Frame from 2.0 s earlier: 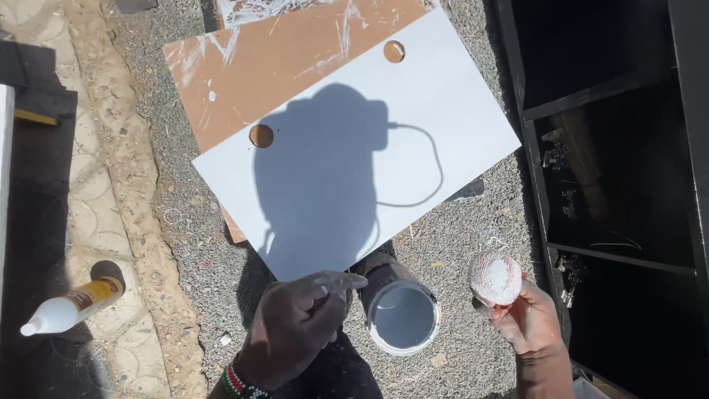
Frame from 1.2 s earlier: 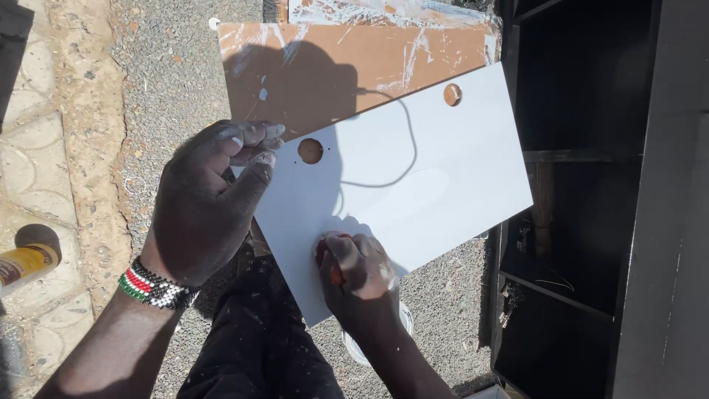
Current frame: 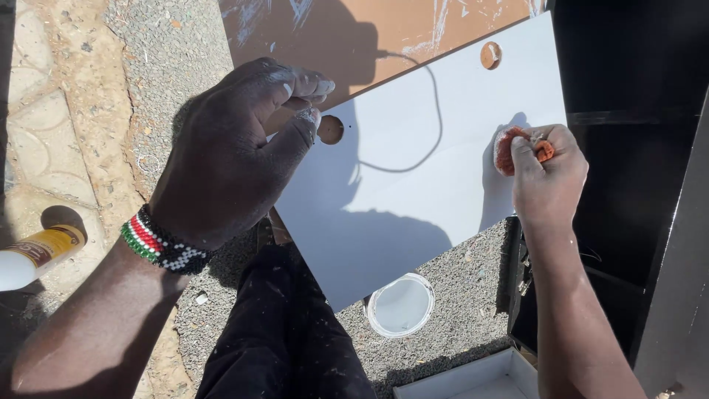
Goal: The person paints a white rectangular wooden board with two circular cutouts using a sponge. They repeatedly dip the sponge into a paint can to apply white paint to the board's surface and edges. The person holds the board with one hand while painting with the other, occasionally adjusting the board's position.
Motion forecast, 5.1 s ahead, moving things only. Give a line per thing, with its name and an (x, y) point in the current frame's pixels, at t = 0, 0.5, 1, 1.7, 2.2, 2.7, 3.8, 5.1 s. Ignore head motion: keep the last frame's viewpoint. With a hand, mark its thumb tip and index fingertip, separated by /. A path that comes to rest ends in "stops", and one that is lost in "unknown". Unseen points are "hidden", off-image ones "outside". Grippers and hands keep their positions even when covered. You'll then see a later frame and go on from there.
orange paint sponge: (516, 151) (521, 145) (308, 239) (214, 269) (420, 317) (394, 299) (386, 307) (449, 140)
left hand: (305, 120)/(319, 89) (309, 94)/(323, 84) (317, 50)/(331, 29) (317, 36)/(330, 22) (420, 354)/(437, 338) (384, 324)/(382, 310) (362, 308)/(362, 287) (270, 89)/(273, 93)
right hand: (523, 139)/(523, 152) (531, 145)/(517, 170) (312, 260)/(298, 239) (230, 292)/(226, 286) (429, 319)/(422, 306) (397, 307)/(394, 295) (388, 303)/(390, 303) (452, 135)/(452, 130)

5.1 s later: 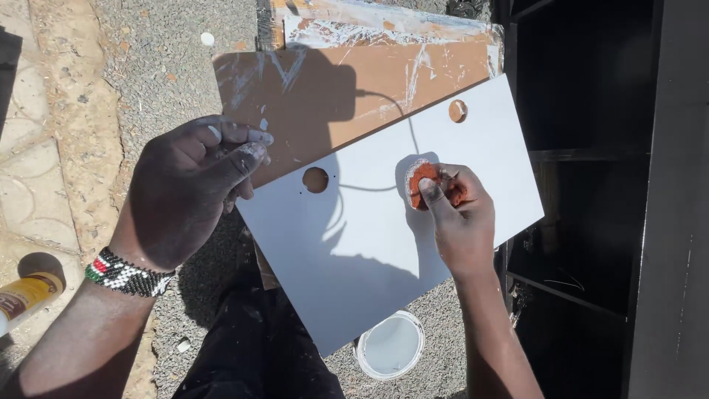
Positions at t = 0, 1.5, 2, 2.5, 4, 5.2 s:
orange paint sponge: (423, 185) (489, 141) (518, 108) (424, 132) outside (493, 336)
left hand: (257, 148)/(260, 150) (352, 112)/(342, 94) (373, 75)/(335, 98) (372, 69)/(335, 105) outside/(218, 398) (377, 151)/(348, 136)
right hand: (426, 182)/(426, 176) (464, 150)/(465, 154) (526, 101)/(525, 102) (436, 146)/(428, 120) outside (495, 332)/(482, 335)

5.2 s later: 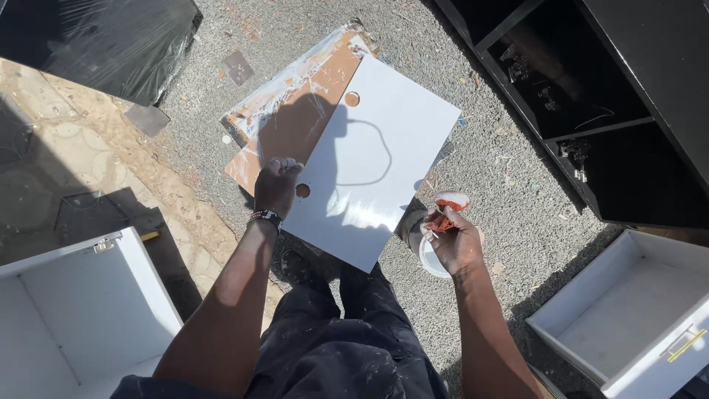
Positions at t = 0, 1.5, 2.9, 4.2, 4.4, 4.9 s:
white board with two round holes: (368, 163) (373, 160) (394, 184) outside outside outside
orange paint sponge: (448, 211) (443, 195) (477, 171) outside outside outside
left hand: (309, 165)/(300, 163) (316, 137)/(310, 160) (313, 141)/(325, 167) outside outside outside
right hand: (446, 208)/(441, 214) (442, 189)/(430, 193) (478, 169)/(458, 170) outside outside outside

